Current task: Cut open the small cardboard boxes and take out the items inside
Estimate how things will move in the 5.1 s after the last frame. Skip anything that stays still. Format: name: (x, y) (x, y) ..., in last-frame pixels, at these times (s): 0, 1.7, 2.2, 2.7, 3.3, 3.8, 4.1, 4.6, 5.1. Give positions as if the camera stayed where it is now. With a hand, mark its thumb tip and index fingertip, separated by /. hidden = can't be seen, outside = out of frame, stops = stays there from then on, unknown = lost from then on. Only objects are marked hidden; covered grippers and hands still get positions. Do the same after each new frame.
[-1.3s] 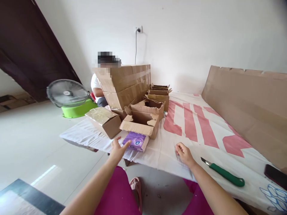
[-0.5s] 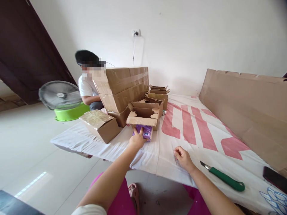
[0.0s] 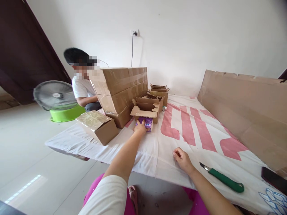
small cardboard box with yellowish tape: (97, 127) (123, 139) (174, 154) (176, 154) (180, 159) stops
green utility knife: (223, 178) (223, 178) (223, 178) (223, 178) (223, 167) (169, 149) (162, 149) (163, 150) (177, 152)
left hand: (149, 128)/(143, 120) (130, 145)/(120, 131) (158, 146)/(156, 141) (159, 151)/(155, 137) (160, 149)/(162, 146) (160, 145)/(161, 147) stops

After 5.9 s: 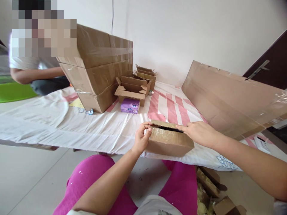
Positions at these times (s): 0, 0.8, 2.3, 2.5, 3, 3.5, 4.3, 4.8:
green utility knife: (181, 131) hidden hidden hidden hidden hidden (201, 153) (201, 153)
small white and blue sachet: hidden hidden hidden hidden hidden hidden (160, 145) (183, 168)
left hand: (151, 128)/(151, 130) (150, 126)/(152, 129) (148, 139)/(149, 129) (147, 139)/(149, 130) (139, 149)/(141, 144) (139, 148)/(143, 144) (155, 147)/(156, 150) (180, 172)/(181, 174)
right hand: (188, 130)/(176, 127) (191, 147)/(189, 147) (183, 154)/(181, 147) (183, 154)/(181, 147) (183, 154)/(181, 147) (183, 155)/(181, 148) (192, 169)/(181, 163) (194, 171)/(187, 173)

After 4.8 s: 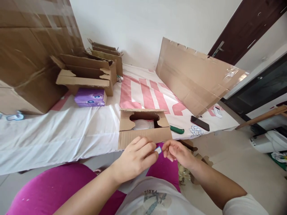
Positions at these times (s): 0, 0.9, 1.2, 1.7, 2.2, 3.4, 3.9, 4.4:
small white and blue sachet: (158, 150) (189, 129) hidden hidden hidden hidden hidden hidden
left hand: (155, 154)/(157, 156) (146, 150)/(149, 153) (125, 128)/(126, 128) (130, 131)/(128, 124) stops
right hand: (169, 148)/(164, 152) (189, 129)/(190, 129) (183, 123)/(183, 121) (161, 119)/(158, 114) (160, 121)/(158, 115) (147, 117)/(146, 116) (148, 112)/(144, 110) (148, 111)/(144, 110)

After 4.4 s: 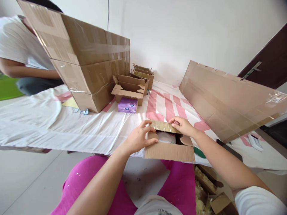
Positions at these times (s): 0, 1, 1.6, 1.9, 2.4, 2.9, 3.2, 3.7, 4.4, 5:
right hand: (173, 125)/(169, 123) (158, 122)/(159, 122) (178, 109)/(176, 114) (175, 109)/(172, 117) (170, 109)/(168, 116) (171, 107)/(168, 116) (167, 110)/(166, 117) (170, 110)/(168, 117) (166, 128)/(162, 130) (161, 126)/(161, 127)

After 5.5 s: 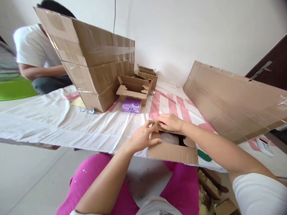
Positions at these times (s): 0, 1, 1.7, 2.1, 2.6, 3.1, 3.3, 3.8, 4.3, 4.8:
small cardboard box with yellowish tape: (173, 143) (172, 141) (173, 142) (173, 142) (173, 143) (174, 141) (175, 141) (174, 142) (174, 138) (173, 136)
strip of clear tape: hidden (165, 117) (206, 130) (215, 185) (207, 206) hidden hidden hidden hidden hidden
left hand: (159, 140)/(158, 134) (159, 140)/(158, 134) (160, 139)/(159, 134) (160, 139)/(158, 133) (160, 139)/(158, 133) (161, 138)/(159, 133) (161, 136)/(159, 130) (163, 144)/(165, 136) (162, 141)/(160, 129) (149, 139)/(159, 139)
right hand: (160, 123)/(161, 125) (165, 116)/(166, 117) (211, 135)/(209, 133) (220, 184)/(217, 182) outside/(206, 214) outside (201, 202)/(205, 209) (212, 161)/(207, 155) (183, 139)/(183, 134) (197, 141)/(189, 130)

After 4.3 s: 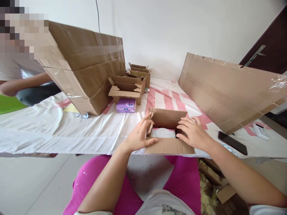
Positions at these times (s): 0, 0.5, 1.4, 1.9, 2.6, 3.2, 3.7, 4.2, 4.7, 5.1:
left hand: (157, 137)/(154, 126) (143, 137)/(153, 136) (153, 126)/(150, 132) (150, 127)/(149, 131) (151, 128)/(150, 131) (151, 129)/(150, 131) (151, 128)/(150, 131) (151, 129)/(148, 132) (153, 129)/(155, 121) (156, 130)/(156, 122)
right hand: (178, 133)/(177, 128) (192, 134)/(184, 123) (172, 136)/(169, 133) (165, 133)/(163, 136) (165, 124)/(165, 129) (162, 124)/(162, 126) (164, 123)/(161, 124) (179, 121)/(176, 123) (180, 127)/(177, 127) (171, 124)/(170, 127)

